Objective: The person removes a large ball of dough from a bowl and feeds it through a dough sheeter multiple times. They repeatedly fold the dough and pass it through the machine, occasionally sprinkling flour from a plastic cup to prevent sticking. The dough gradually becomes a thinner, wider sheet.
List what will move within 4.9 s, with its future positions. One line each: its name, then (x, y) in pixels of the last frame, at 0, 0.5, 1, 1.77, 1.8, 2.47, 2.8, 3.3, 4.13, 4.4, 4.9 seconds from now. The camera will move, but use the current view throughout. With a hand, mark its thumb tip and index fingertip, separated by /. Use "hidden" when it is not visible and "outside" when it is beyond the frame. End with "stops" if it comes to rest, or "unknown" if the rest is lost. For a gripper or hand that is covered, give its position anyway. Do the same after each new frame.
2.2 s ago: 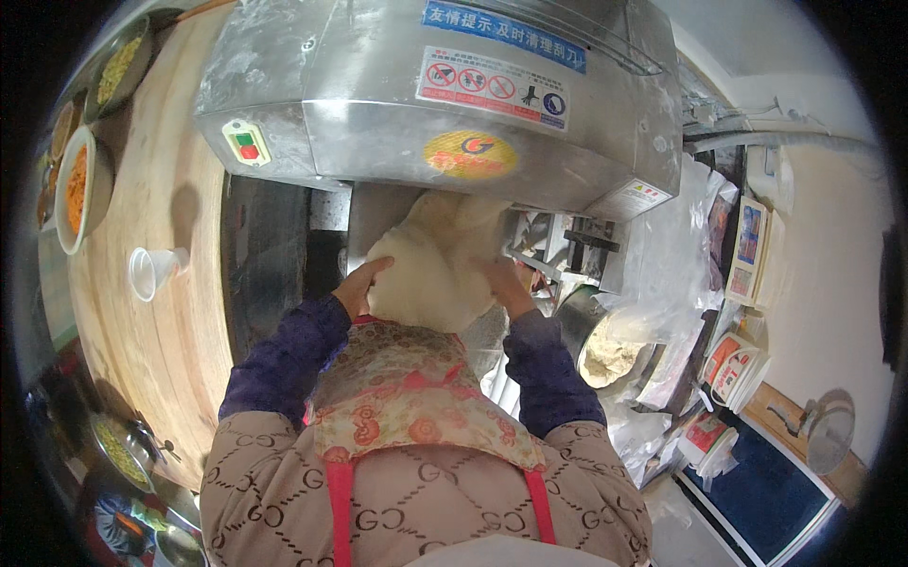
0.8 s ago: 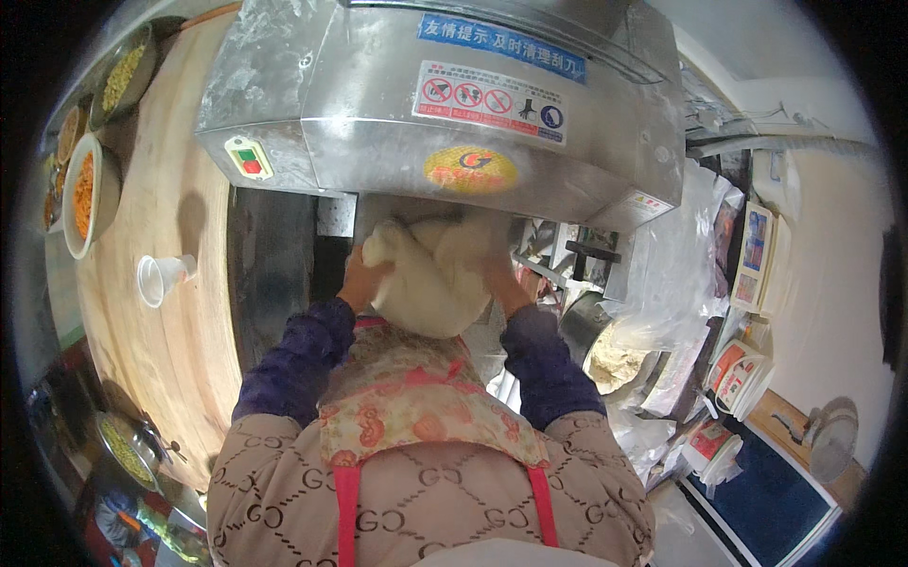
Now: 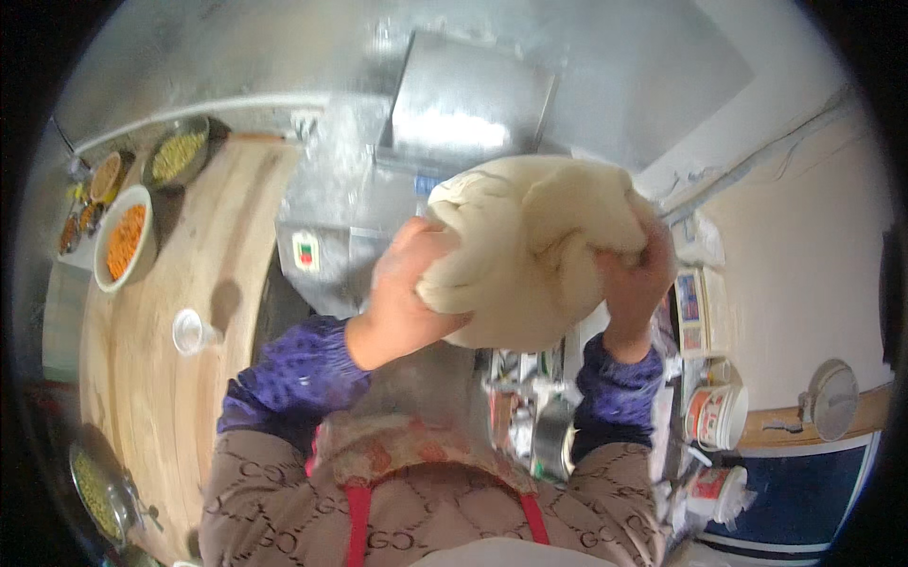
large piece of white dough: (528, 248) (468, 119) (441, 143) (455, 151) (455, 151) (455, 151) (455, 151) (407, 316) (414, 354) stops
left hand: (460, 288)/(456, 251) (479, 189)/(458, 125) (315, 337)/(305, 311) (340, 369)/(339, 349) (341, 370)/(340, 351) (313, 420)/(309, 401) (306, 449)/(299, 430) (304, 438)/(298, 420) (313, 409)/(308, 391) (306, 404)/(300, 384) (227, 352)/(192, 356)
right hand: (591, 239)/(620, 209) (482, 91)/(470, 73) (462, 163)/(451, 149) (502, 349)/(500, 339) (497, 358)/(495, 349) (422, 410)/(419, 404) (406, 358)/(402, 354) (416, 344)/(420, 320) (419, 406)/(410, 390) (417, 413)/(412, 396) (430, 390)/(433, 386)

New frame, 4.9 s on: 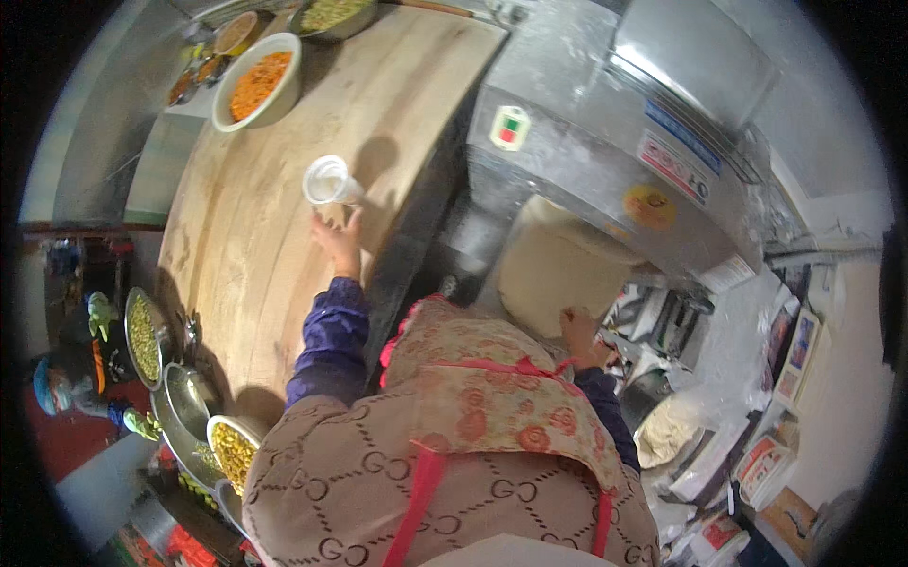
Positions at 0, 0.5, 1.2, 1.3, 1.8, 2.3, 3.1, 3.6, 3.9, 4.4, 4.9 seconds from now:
clear plastic cup: (332, 183) (353, 171) (542, 302) (546, 303) (533, 300) (541, 300) (472, 277) (455, 268) (451, 247) (490, 254) (492, 244)
left hand: (359, 212)/(315, 208) (375, 184)/(359, 169) (511, 312)/(534, 278) (511, 309)/(533, 274) (521, 265)/(523, 282) (527, 292)/(523, 280) (455, 286)/(455, 276) (430, 258)/(451, 263) (422, 251)/(449, 251) (453, 254)/(474, 259) (507, 265)/(496, 224)
right hand: (560, 315)/(563, 312) (566, 319)/(571, 320) (529, 309)/(524, 304) (530, 313)/(525, 309) (526, 307)/(516, 300) (528, 297)/(518, 299) (557, 289)/(553, 281) (565, 286)/(569, 273) (572, 283)/(579, 270) (548, 270)/(552, 253) (507, 266)/(502, 244)

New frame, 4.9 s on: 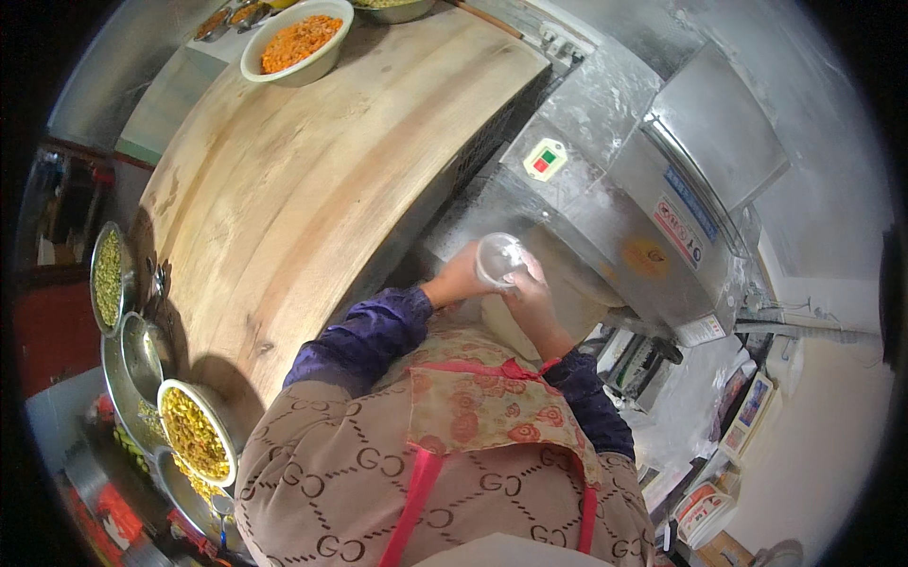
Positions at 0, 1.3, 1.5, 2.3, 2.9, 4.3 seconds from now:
large piece of white dough: (567, 291) (567, 291) (563, 310) (565, 321) (555, 307) (570, 313)
clear plastic cup: (499, 262) (350, 146) stops
left hand: (501, 284)/(499, 243) (442, 288)/(461, 266) (486, 323)/(508, 314) (480, 335)/(488, 324) (496, 295)/(505, 282) (491, 315)/(491, 311)
right hand: (503, 285)/(505, 264) (530, 358)/(561, 340) (527, 351)/(554, 333) (532, 365)/(538, 356) (541, 344)/(547, 337) (550, 371)/(546, 358)

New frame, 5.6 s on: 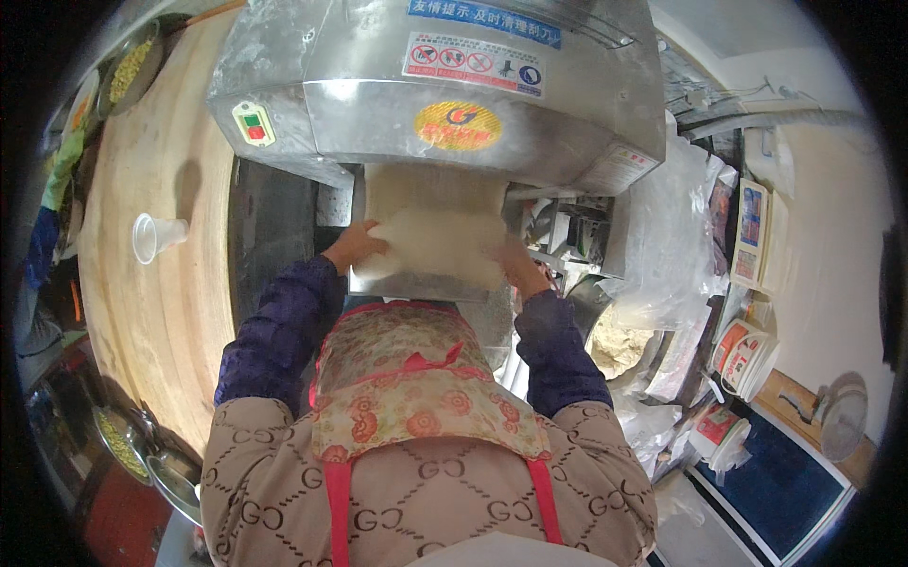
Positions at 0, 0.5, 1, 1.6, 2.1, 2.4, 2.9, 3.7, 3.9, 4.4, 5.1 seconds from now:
large piece of white dough: (434, 234) (427, 244) (431, 228) (429, 218) (427, 263) (425, 249) (435, 252) stops
left hand: (385, 249)/(385, 236) (370, 277)/(381, 258) (393, 263)/(369, 204) (384, 217)/(373, 199) (373, 299)/(384, 278) (362, 245)/(361, 223) (399, 280)/(385, 235) (399, 260)/(384, 224) stops
right hand: (481, 253)/(478, 242) (489, 268)/(480, 258) (482, 249)/(495, 230) (490, 241)/(480, 224) (490, 290)/(481, 264) (488, 241)/(486, 231) (484, 237)/(484, 226) (493, 228)/(505, 226) (497, 218)/(503, 208) (489, 206)/(489, 201) (486, 199)/(489, 199)

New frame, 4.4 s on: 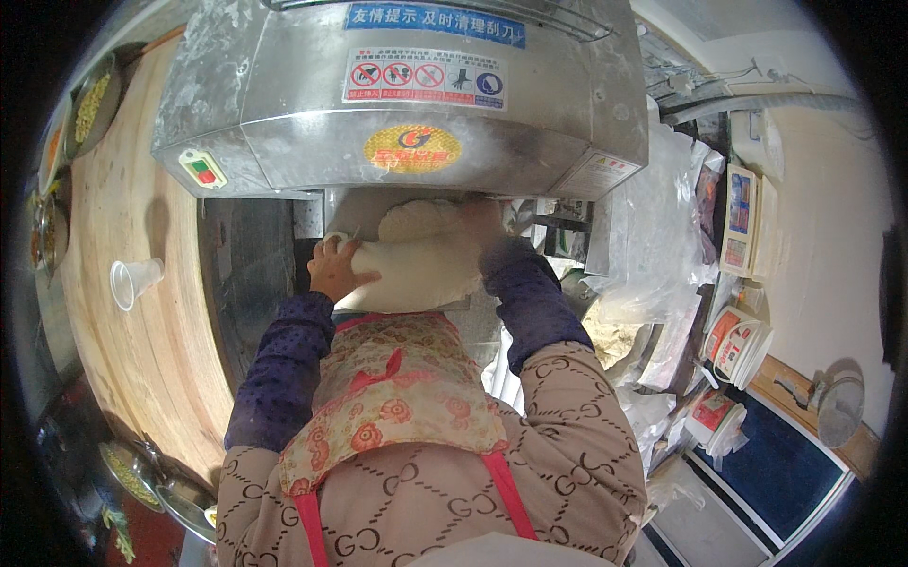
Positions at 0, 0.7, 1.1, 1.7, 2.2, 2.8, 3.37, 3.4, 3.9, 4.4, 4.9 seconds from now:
large piece of white dough: (416, 262) (414, 262) (418, 260) (427, 260) (429, 262) (419, 263) (400, 276) (400, 275) (399, 273) (410, 288) (501, 273)
left hand: (375, 278)/(356, 243) (375, 280)/(357, 244) (378, 280)/(360, 238) (384, 280)/(362, 236) (386, 279)/(365, 238) (383, 275)/(361, 241) (351, 303)/(362, 248) (351, 302)/(363, 248) (349, 287)/(355, 259) (359, 304)/(374, 285) unknown
right hand: (465, 210)/(465, 204) (462, 202)/(465, 201) (462, 203)/(465, 201) (463, 198)/(464, 194) (471, 206)/(471, 202) (449, 231)/(445, 212) (443, 287)/(440, 259) (444, 284)/(440, 257) (445, 273)/(443, 256) (468, 313)/(463, 297) (632, 251)/(689, 233)

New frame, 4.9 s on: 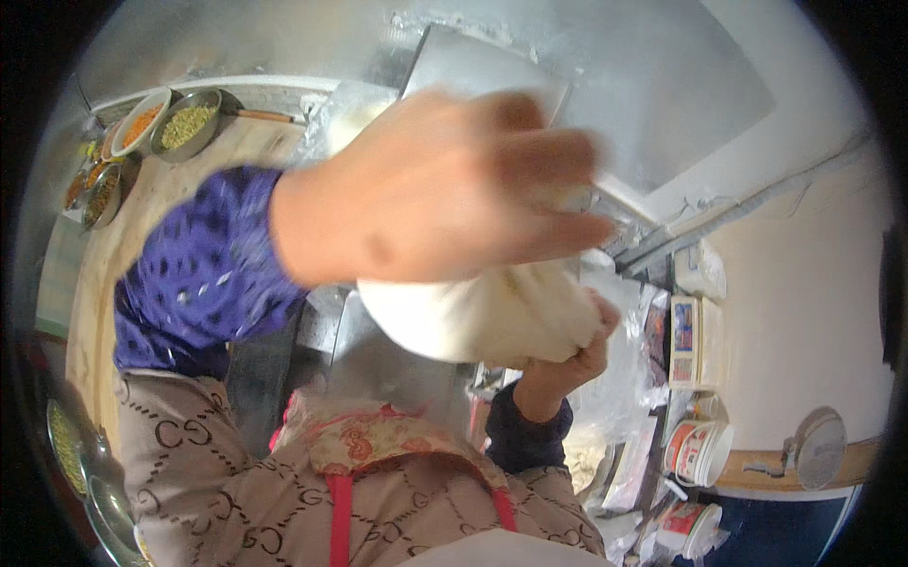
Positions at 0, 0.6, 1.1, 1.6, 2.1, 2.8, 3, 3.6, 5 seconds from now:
large piece of white dough: (475, 305) (492, 168) (492, 168) (492, 168) (492, 168) (492, 168) (492, 168) (397, 338) (393, 347)
left hand: (522, 225)/(579, 217) (436, 110)/(451, 102) (368, 167)/(411, 187) (328, 248)/(390, 266) (330, 269)/(384, 270) (364, 329)/(366, 290) (350, 318)/(366, 303) (332, 332)/(327, 319) (278, 357)/(277, 343)
right hand: (541, 307)/(574, 298) (456, 241)/(488, 212) (438, 285)/(444, 268) (398, 307)/(402, 285) (394, 323)/(396, 308) (373, 349)/(374, 346) (372, 351)/(369, 347) (387, 356)/(394, 348) (402, 366)/(410, 355)

